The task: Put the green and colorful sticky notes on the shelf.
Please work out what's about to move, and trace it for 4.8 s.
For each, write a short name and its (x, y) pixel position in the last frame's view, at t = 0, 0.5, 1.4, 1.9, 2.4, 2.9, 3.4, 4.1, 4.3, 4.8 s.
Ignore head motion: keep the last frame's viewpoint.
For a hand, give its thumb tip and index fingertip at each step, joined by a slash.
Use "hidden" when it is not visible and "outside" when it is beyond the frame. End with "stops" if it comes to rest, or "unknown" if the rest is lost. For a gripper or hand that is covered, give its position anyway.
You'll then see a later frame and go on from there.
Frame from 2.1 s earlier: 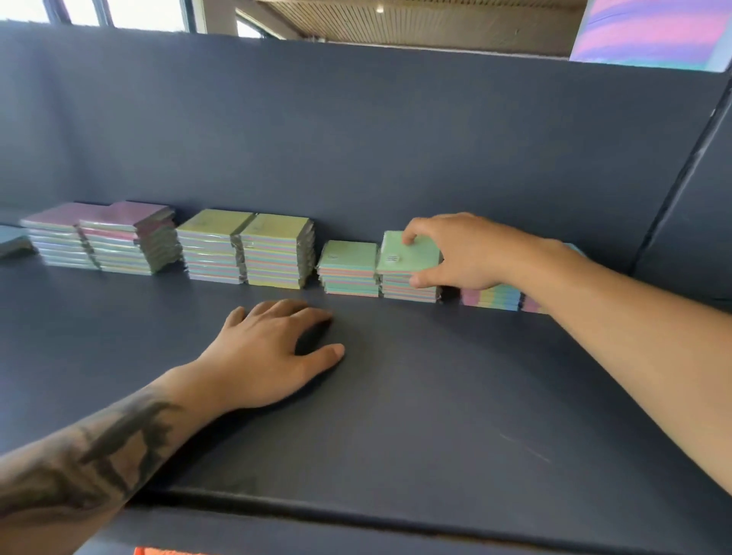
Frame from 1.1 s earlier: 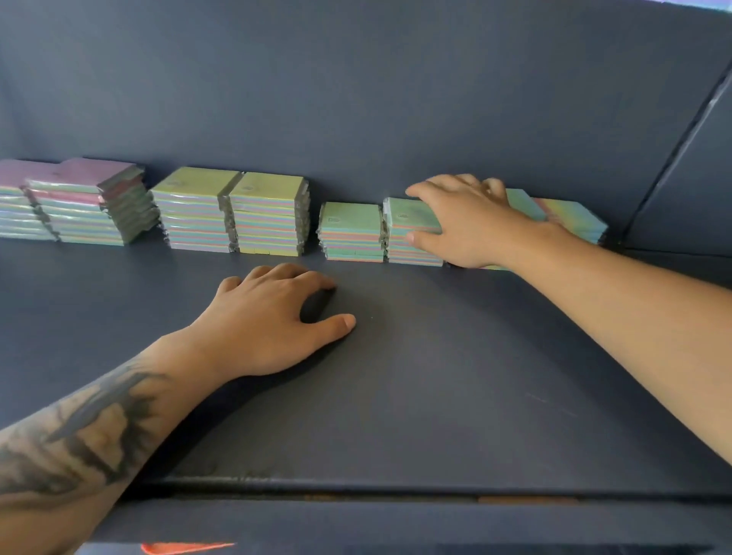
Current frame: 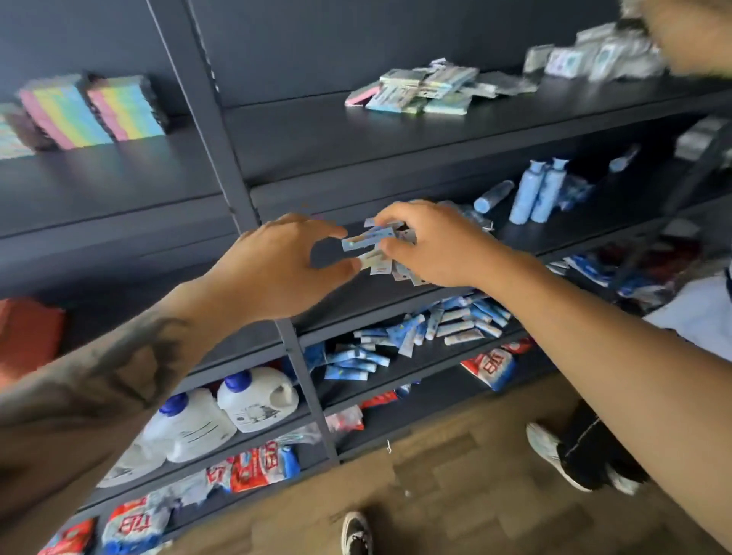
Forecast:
green sticky note pad: hidden (405, 66) (411, 61) (252, 175) outside outside outside outside outside outside
rainbow sticky note pad: hidden (444, 69) (437, 73) (305, 141) outside outside outside outside stops
left hand: (361, 259)/(348, 228) (419, 105)/(403, 99) (414, 77)/(391, 63) (293, 179)/(218, 180) outside outside outside outside outside outside
right hand: (382, 240)/(375, 223) (441, 101)/(444, 94) (434, 78)/(427, 61) (295, 152)/(262, 128) outside outside outside outside outside outside

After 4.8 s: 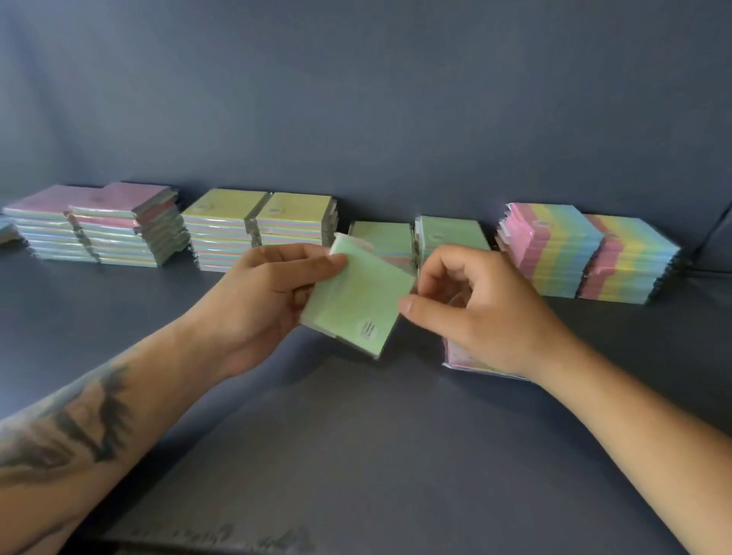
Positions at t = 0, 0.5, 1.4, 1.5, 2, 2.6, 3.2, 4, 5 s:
green sticky note pad: (358, 295) (363, 294) (370, 230) (372, 229) (377, 231) stops
rainbow sticky note pad: (469, 356) (469, 356) (469, 356) (469, 356) (469, 356) (494, 356) (519, 310) (516, 307) (628, 225)
left hand: (339, 266)/(351, 269) (351, 293)/(373, 283) (350, 309)/(336, 287) (362, 321)/(344, 298) (370, 326)/(347, 301) (445, 372)/(421, 323) (459, 356)/(475, 268) (475, 303)/(471, 304) (530, 391)/(512, 327)
right hand: (400, 306)/(423, 303) (393, 316)/(411, 276) (357, 258)/(368, 209) (358, 252)/(373, 214) (367, 244)/(380, 222) (476, 308)/(469, 314) (508, 298)/(515, 309) (484, 353)/(512, 248) (621, 251)/(607, 216)

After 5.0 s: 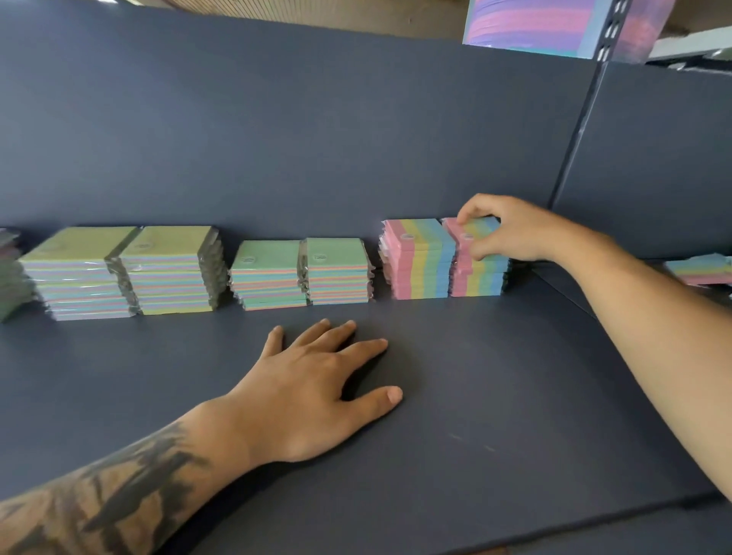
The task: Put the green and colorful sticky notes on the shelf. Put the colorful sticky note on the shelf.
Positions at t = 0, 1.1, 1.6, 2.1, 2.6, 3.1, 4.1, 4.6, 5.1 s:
rainbow sticky note pad: hidden hidden hidden hidden hidden outside outside hidden (431, 471)
rainbow sticky note pad: hidden hidden hidden hidden outside outside outside outside (565, 412)
left hand: (398, 388)/(389, 332) (398, 388)/(388, 337) (494, 487)/(425, 381) unknown
right hand: (472, 254)/(459, 226) (473, 274)/(457, 212) (523, 411)/(514, 350) outside outside outside outside outside (571, 463)/(521, 388)

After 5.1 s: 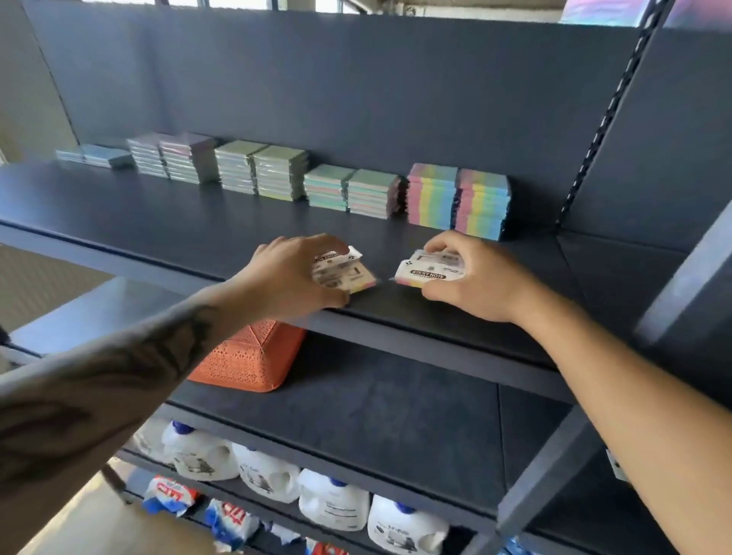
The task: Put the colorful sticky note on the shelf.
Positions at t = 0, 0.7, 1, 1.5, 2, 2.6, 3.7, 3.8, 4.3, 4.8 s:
rainbow sticky note pad: (343, 272) (361, 241) (369, 232) (374, 204) (391, 185) (405, 201) (434, 170) stops
rainbow sticky note pad: (432, 268) (432, 254) (432, 254) (432, 254) (432, 254) (432, 254) (432, 254) (432, 254) (432, 254) (438, 253)
left hand: (348, 296)/(349, 248) (356, 250)/(372, 225) (355, 218)/(356, 226) (349, 216)/(351, 193) (369, 190)/(367, 197) (380, 180)/(386, 198) (374, 238)/(375, 222) (373, 239)/(375, 222) (386, 245)/(392, 227) (416, 266)/(440, 237)
right hand: (420, 292)/(421, 256) (383, 244)/(387, 218) (373, 240)/(369, 224) (377, 205)/(385, 196) (377, 199)/(395, 182) (388, 224)/(397, 192) (425, 183)/(426, 169) (424, 177)/(426, 167) (435, 195)/(430, 186) (427, 271)/(437, 248)

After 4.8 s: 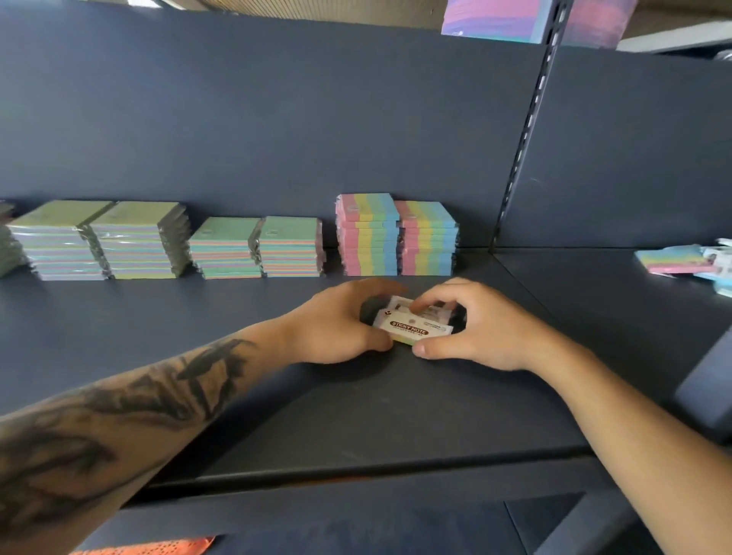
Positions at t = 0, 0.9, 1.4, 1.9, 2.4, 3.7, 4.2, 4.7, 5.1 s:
rainbow sticky note pad: (414, 322) (411, 283) (425, 204) stops
left hand: (390, 344)/(404, 296) (396, 283)/(394, 297) (379, 325)/(370, 295) (379, 309)/(369, 282) (378, 247)/(376, 205) (417, 330)/(393, 282) outside outside outside/(691, 227)
right hand: (411, 352)/(407, 313) (409, 321)/(404, 265) (424, 225)/(421, 200) (426, 223)/(409, 201) (421, 235)/(410, 194) (438, 332)/(452, 274) outside outside outside

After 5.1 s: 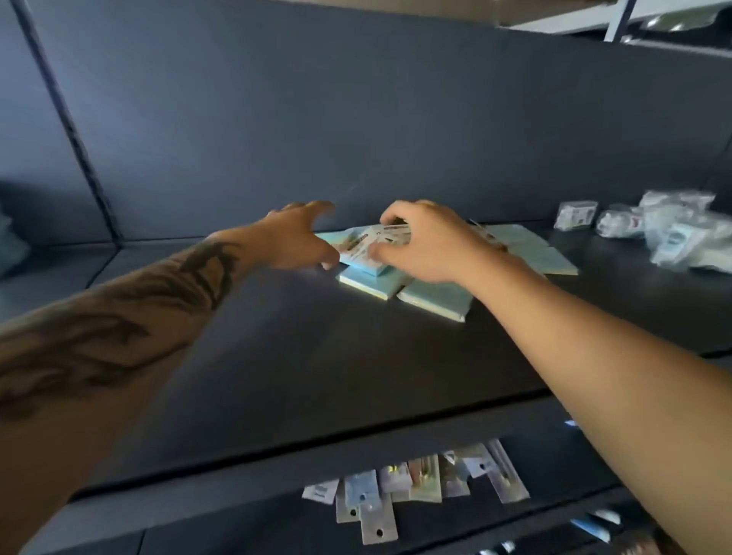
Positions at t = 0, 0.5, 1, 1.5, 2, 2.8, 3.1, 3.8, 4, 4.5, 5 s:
rainbow sticky note pad: (334, 239) (311, 267) (17, 532) hidden hidden outside outside outside outside outside outside
blue sticky note pack: (372, 247) (371, 253) (220, 446) hidden hidden outside outside hidden hidden hidden hidden
left hand: (336, 267)/(330, 207) (332, 288)/(312, 262) outside unknown
right hand: (368, 251)/(381, 226) (365, 272)/(368, 249) (212, 472)/(195, 413) unknown

